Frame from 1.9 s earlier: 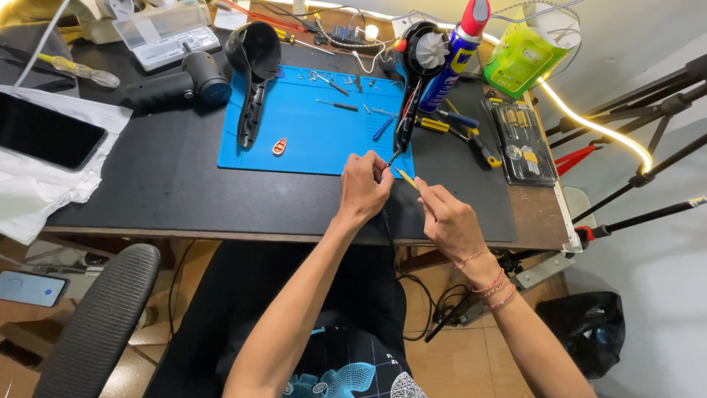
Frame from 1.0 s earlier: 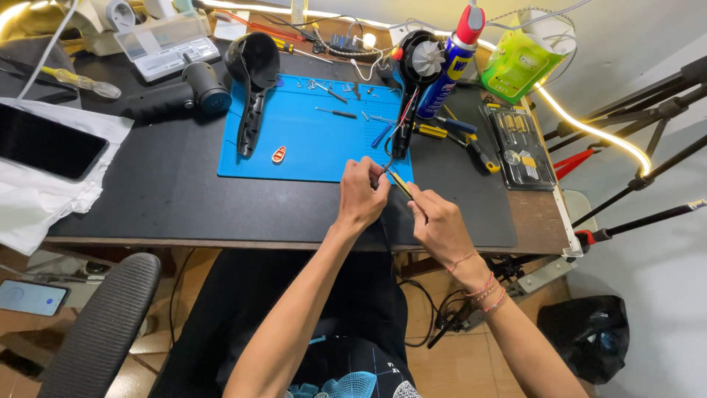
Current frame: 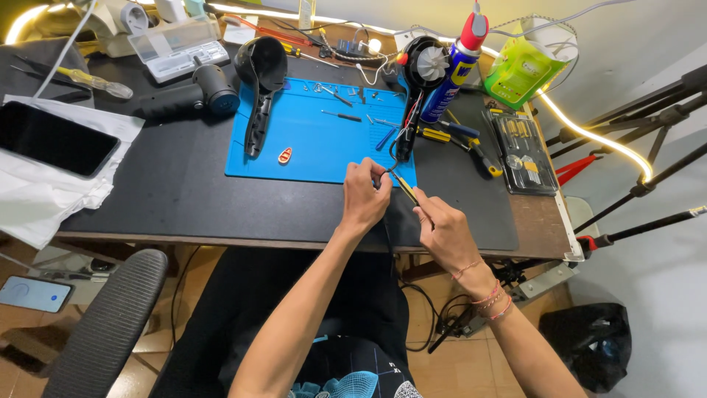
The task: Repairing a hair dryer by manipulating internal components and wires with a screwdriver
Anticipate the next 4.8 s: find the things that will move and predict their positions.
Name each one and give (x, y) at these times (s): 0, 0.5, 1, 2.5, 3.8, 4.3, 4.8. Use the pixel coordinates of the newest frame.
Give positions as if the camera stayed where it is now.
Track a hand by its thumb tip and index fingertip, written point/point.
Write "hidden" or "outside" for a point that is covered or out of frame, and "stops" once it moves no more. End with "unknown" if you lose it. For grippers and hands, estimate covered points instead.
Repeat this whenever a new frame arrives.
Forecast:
yellow utility knife: (405, 189) (404, 188) (404, 187) (412, 183) (404, 152) (403, 155) (406, 162)
opened black hair dryer body with fan: (416, 92) (416, 92) (416, 92) (416, 92) (406, 87) (347, 98) (350, 100)
right hand: (416, 209)/(412, 190) (414, 208)/(410, 189) (411, 205)/(408, 188) (418, 201)/(417, 183) (400, 166)/(396, 160) stops

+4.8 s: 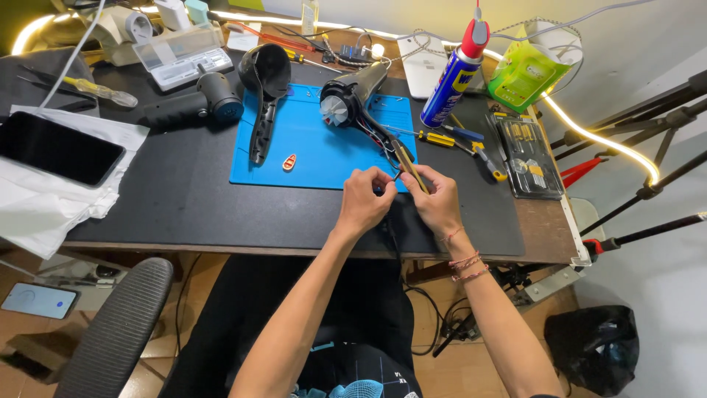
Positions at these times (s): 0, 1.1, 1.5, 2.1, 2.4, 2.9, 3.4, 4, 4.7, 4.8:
yellow utility knife: (411, 168) (415, 200) (408, 194) (406, 194) (409, 198) (409, 196) (407, 195) (403, 193) (401, 191) (398, 189)
right hand: (403, 173)/(401, 167) (426, 218)/(417, 197) (422, 215)/(414, 194) (415, 214)/(409, 194) (418, 217)/(412, 197) (417, 219)/(413, 196) (416, 218)/(412, 196) (411, 216)/(408, 192) (409, 214)/(405, 190) (408, 212)/(403, 189)

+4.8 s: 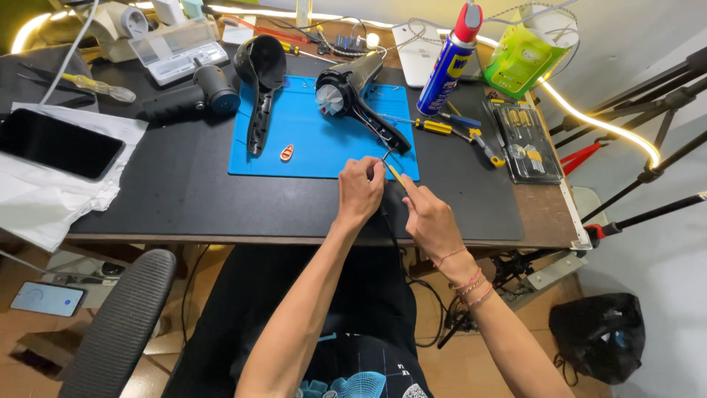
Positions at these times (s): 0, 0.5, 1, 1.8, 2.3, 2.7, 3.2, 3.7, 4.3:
yellow utility knife: (395, 175) (396, 177) (396, 178) (399, 139) (404, 139) (412, 147) (407, 166) (405, 182) (408, 181)
opened black hair dryer body with fan: (349, 94) (349, 94) (349, 94) (349, 94) (338, 108) stops
left hand: (379, 165)/(381, 171) (379, 166)/(383, 172) (376, 165)/(381, 170) (385, 163)/(390, 165) (387, 168)/(389, 170) (381, 166)/(382, 165) (381, 171)/(378, 171) (383, 171)/(380, 170) (379, 180)/(374, 176)
right hand: (405, 198)/(400, 175) (405, 201)/(402, 178) (406, 202)/(402, 180) (393, 149)/(386, 149) (391, 150)/(390, 155) (412, 166)/(405, 154) (417, 182)/(409, 173) (414, 196)/(408, 184) (416, 196)/(411, 184)

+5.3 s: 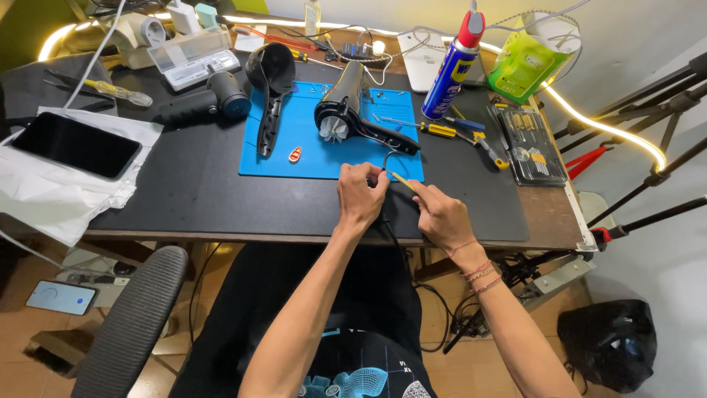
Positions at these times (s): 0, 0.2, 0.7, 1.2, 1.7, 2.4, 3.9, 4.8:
yellow utility knife: (405, 184) (408, 185) (405, 183) (404, 182) (406, 183) (407, 183) (406, 183) (440, 167)
right hand: (413, 196)/(408, 181) (417, 200)/(411, 185) (415, 199)/(410, 185) (412, 198)/(409, 183) (415, 198)/(410, 185) (415, 198)/(409, 187) (413, 197)/(411, 186) (446, 191)/(453, 165)

